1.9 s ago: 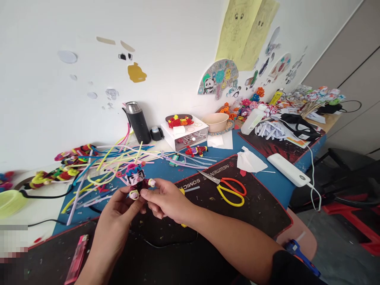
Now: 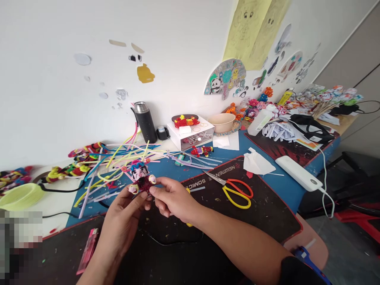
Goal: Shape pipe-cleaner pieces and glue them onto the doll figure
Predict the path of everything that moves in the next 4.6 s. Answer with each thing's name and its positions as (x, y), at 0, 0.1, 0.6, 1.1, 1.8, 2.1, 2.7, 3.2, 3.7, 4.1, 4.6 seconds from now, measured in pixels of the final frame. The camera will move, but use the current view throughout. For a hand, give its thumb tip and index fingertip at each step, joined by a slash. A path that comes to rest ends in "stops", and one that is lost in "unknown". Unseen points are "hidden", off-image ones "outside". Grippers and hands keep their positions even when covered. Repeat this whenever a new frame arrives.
left hand: (149, 190)/(145, 186) (149, 191)/(146, 186) (152, 191)/(146, 189) (155, 192)/(145, 188) (156, 192)/(145, 189) (152, 192)/(148, 188) (148, 191)/(146, 186) (149, 192)/(144, 189) stops
right hand: (143, 188)/(147, 188) (143, 187)/(146, 188) (141, 190)/(151, 192) (140, 189)/(151, 191) (141, 189)/(153, 191) (141, 189)/(150, 191) (142, 186)/(147, 189) (151, 177)/(155, 191) stops

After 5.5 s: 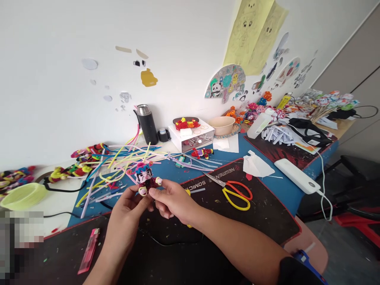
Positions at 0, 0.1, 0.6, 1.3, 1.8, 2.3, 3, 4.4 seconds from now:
right hand: (142, 189)/(149, 192) (141, 191)/(147, 192) (140, 195)/(148, 191) (141, 193)/(147, 191) (143, 190)/(148, 190) (144, 191)/(148, 195) (155, 175)/(157, 195) (153, 178)/(156, 196)

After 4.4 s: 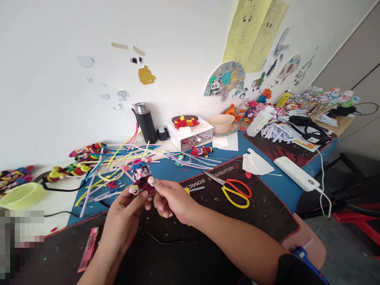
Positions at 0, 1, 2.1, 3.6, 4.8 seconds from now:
left hand: (151, 191)/(146, 190) (147, 188)/(144, 188) (143, 185)/(145, 188) (149, 189)/(146, 187) (148, 186)/(146, 185)
right hand: (151, 176)/(155, 195) (142, 188)/(148, 192) (142, 188)/(149, 192) (142, 188)/(147, 193) (140, 192)/(147, 195)

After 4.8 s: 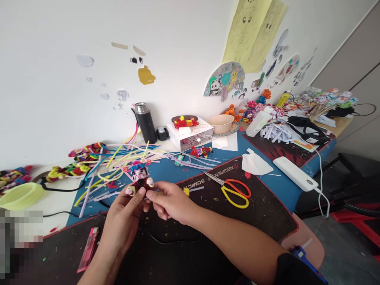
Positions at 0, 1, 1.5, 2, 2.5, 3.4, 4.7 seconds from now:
pipe-cleaner doll with pink and blue headdress: (140, 177) (141, 175) (142, 173) (141, 169) (153, 164) (152, 172) (152, 174)
yellow hot glue gun: (186, 192) (186, 192) (186, 192) (186, 192) (186, 192) (186, 192) (177, 197)
left hand: (148, 187)/(146, 185) (142, 185)/(144, 189) (147, 188)/(144, 184) (141, 188)/(138, 181) (132, 184)/(131, 180) (132, 184)/(133, 181) (107, 178)/(119, 189)
right hand: (140, 192)/(147, 195) (140, 191)/(148, 195) (141, 187)/(147, 193) (142, 185)/(145, 188) (154, 171)/(163, 178) (155, 179)/(166, 185) (176, 215)/(177, 209)

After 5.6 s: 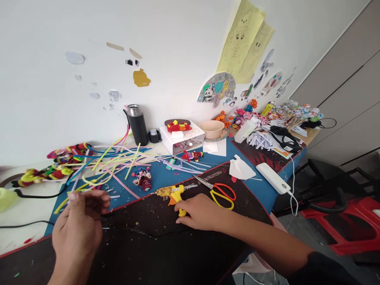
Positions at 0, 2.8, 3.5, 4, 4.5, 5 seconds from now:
yellow hot glue gun: (174, 193) (182, 191) stops
pale yellow pipe cleaner: (133, 161) (133, 161) (136, 155) (127, 169) (136, 194) (135, 200)
left hand: (78, 185)/(99, 194) (86, 166)/(87, 172) (135, 160)/(131, 157) (119, 185)/(113, 186) (123, 212)/(125, 206) (120, 214)/(121, 215)
right hand: (176, 223)/(174, 211) (139, 258)/(144, 249) (139, 261)/(143, 250) (139, 260)/(144, 252) (139, 233)/(143, 230) (146, 191)/(150, 196)

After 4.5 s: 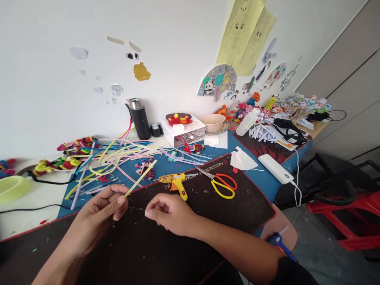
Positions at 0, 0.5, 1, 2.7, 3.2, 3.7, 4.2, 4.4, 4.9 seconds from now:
pale yellow pipe cleaner: (138, 180) (138, 185) (120, 175) (120, 170) (138, 168) (114, 172) (120, 170) (124, 174) (117, 171)
left hand: (127, 194)/(129, 191) (124, 195)/(125, 199) (98, 191)/(110, 180) unknown
right hand: (142, 215)/(146, 214) (147, 176)/(152, 183) (151, 163)/(156, 172) (141, 177)/(149, 184) (137, 195)/(142, 198) (141, 179)/(146, 184) (142, 182)/(144, 188) (140, 187)/(142, 191) (140, 183)/(140, 182)

